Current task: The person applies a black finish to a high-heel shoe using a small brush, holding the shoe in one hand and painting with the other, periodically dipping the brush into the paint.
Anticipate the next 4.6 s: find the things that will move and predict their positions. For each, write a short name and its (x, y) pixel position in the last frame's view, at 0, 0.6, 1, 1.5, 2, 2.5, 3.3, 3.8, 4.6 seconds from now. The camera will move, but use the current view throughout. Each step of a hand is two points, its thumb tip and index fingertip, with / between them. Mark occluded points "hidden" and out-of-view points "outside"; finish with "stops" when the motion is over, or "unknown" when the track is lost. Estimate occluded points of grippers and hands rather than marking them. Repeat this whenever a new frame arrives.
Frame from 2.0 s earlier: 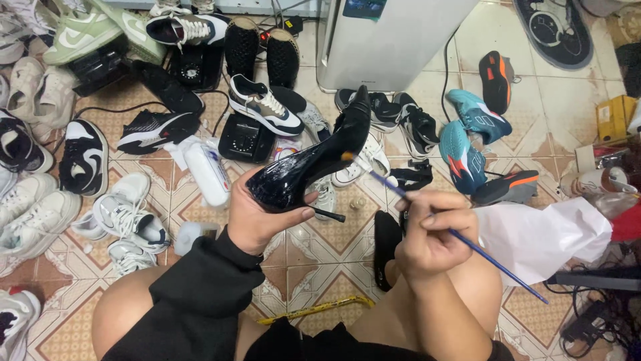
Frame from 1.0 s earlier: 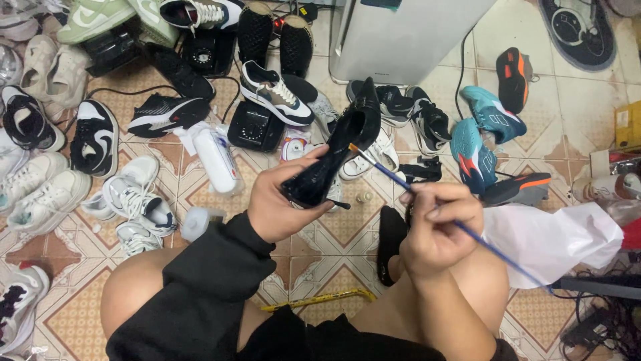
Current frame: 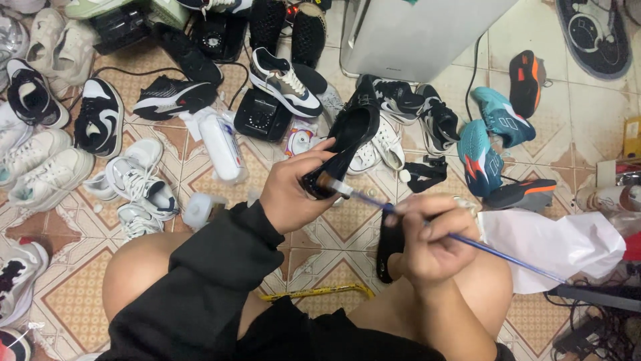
black high-heel shoe: (346, 140) (338, 145) (313, 161) (316, 154) (309, 151) (341, 159) (339, 170) stops
blue-handled paintbrush: (443, 232) (433, 231) (470, 203) (445, 203) (432, 210) (434, 213) (443, 221) (438, 233) (441, 209)
left hand: (340, 194)/(340, 170) (337, 192)/(334, 162) (337, 184)/(324, 166) (340, 178)/(340, 165) (338, 177)/(334, 169) (347, 188)/(346, 172) (318, 194)/(340, 161) (310, 196)/(337, 153) (309, 197)/(338, 153)
right hand: (412, 211)/(428, 230) (401, 213)/(422, 226) (448, 182)/(464, 200) (412, 181)/(432, 193) (404, 193)/(426, 205) (404, 195)/(426, 208) (413, 199)/(435, 213) (398, 206)/(416, 219) (413, 192)/(435, 200)

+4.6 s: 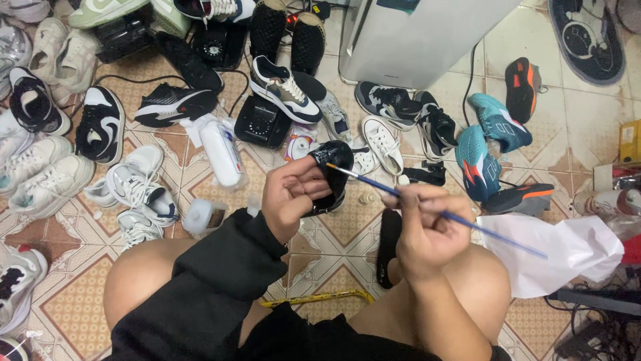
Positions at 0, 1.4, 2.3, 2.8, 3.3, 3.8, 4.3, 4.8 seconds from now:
blue-handled paintbrush: (437, 211) (453, 207) (453, 215) (455, 217) (435, 221) (438, 226) (435, 230) (437, 231)
left hand: (306, 201)/(334, 156) (315, 204)/(338, 171) (300, 194)/(322, 162) (297, 189)/(317, 153) (300, 190)/(320, 140) (306, 191)/(324, 146) (302, 166)/(321, 144) (292, 164)/(316, 144)
right hand: (408, 194)/(430, 203) (420, 181)/(440, 196) (427, 191)/(445, 204) (418, 192)/(435, 206) (405, 199)/(422, 213) (412, 200)/(428, 216) (406, 210)/(422, 220) (406, 210)/(423, 222)

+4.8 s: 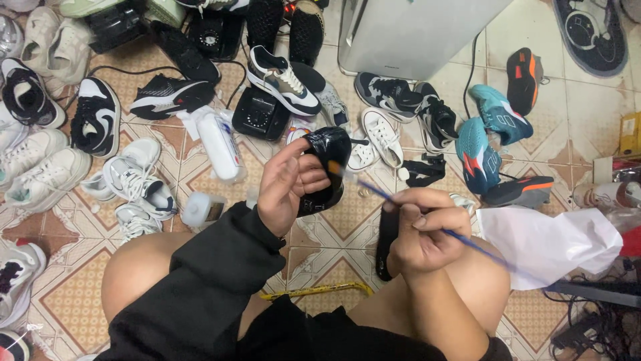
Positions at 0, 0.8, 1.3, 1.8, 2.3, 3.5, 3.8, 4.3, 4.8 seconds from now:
black high-heel shoe: (332, 170) (328, 158) (337, 137) (347, 132) (353, 154) (357, 169) (357, 168) (357, 165) (350, 160)
blue-handled paintbrush: (437, 227) (452, 194) (453, 204) (457, 188) (471, 188) (496, 184) (490, 183) (510, 191) (500, 186)
left hand: (290, 159)/(315, 139) (340, 197)/(332, 174) (337, 205)/(316, 199) (334, 213)/(311, 213) (324, 231)/(290, 222) (320, 239)/(294, 230) (319, 237)/(302, 234) (324, 238)/(301, 230) (329, 231)/(295, 212)
right hand: (406, 205)/(423, 218) (430, 182)/(451, 189) (424, 192)/(447, 200) (454, 181)/(468, 192) (459, 178)/(479, 184) (480, 165)/(493, 178) (471, 167)/(490, 178) (485, 165)/(498, 182) (474, 164)/(489, 179)

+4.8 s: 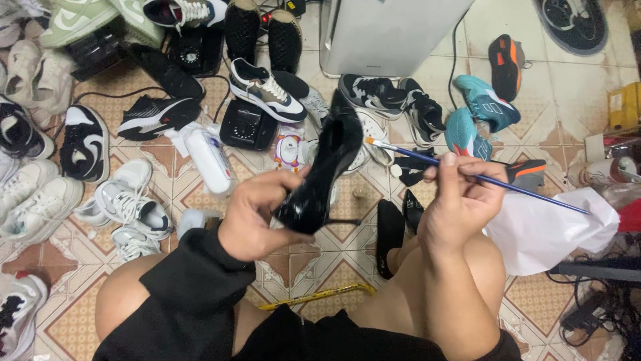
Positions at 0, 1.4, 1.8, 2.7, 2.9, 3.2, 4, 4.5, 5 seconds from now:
black high-heel shoe: (324, 165) (299, 166) (299, 167) (291, 169) (296, 188) (299, 182) (299, 185) (304, 190) (305, 188)
blue-handled paintbrush: (476, 176) (419, 206) (417, 202) (441, 192) (419, 195) (416, 213) (408, 214) (418, 176) (386, 158)
left hand: (310, 238)/(274, 223) (318, 207)/(301, 194) (321, 207)/(302, 197) (300, 179)/(289, 144) (295, 171)/(289, 143) (289, 167)/(283, 142) (275, 163)/(276, 130) (282, 167)/(288, 135) (286, 168)/(293, 136)
right hand: (449, 157)/(465, 171) (388, 192)/(413, 201) (386, 190)/(407, 196) (419, 176)/(434, 188) (394, 179)/(415, 188) (375, 193)/(391, 203) (373, 197)/(392, 207) (403, 165)/(394, 151) (354, 182)/(361, 159)

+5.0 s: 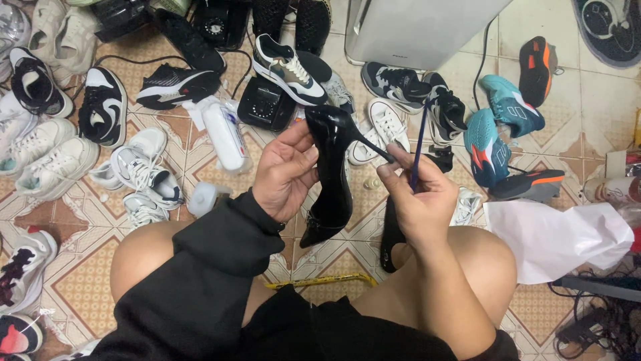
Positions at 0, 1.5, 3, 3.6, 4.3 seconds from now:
black high-heel shoe: (333, 172) (353, 177) (323, 174) (324, 172) (331, 152)
blue-handled paintbrush: (418, 150) (544, 158) (402, 185) (422, 194) (478, 170)
left hand: (316, 150)/(326, 118) (366, 219)/(350, 136) (345, 203)/(318, 149) (345, 205)/(316, 146) (344, 195)/(324, 126)
right hand: (382, 172)/(391, 150) (530, 150)/(505, 145) (393, 185)/(392, 182) (411, 192)/(415, 192) (476, 163)/(486, 162)

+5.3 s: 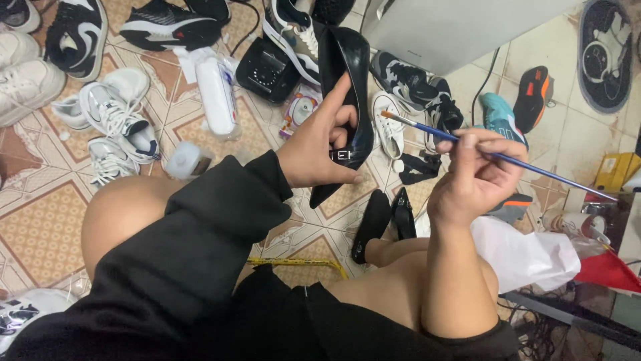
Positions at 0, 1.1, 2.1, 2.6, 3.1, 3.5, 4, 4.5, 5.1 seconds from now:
black high-heel shoe: (351, 115) (368, 121) (370, 126) (371, 132) (371, 135) (373, 138) (376, 144) (373, 143) (370, 147)
blue-handled paintbrush: (496, 155) (510, 174) (515, 169) (505, 177) (524, 180) (512, 180) (530, 184) (512, 185) (521, 182)
left hand: (358, 181)/(348, 69) (351, 193)/(374, 82) (353, 194)/(377, 87) (351, 204)/(382, 96) (350, 207)/(383, 102) (346, 211)/(384, 108) (347, 216)/(387, 112) (345, 212)/(384, 106) (341, 214)/(384, 106)
right hand: (470, 135)/(491, 144) (473, 163)/(495, 170) (482, 156)/(500, 170) (450, 166)/(471, 178) (483, 152)/(502, 165) (474, 165)/(493, 181) (494, 158)/(512, 173) (474, 174)/(495, 185) (481, 167)/(502, 180)

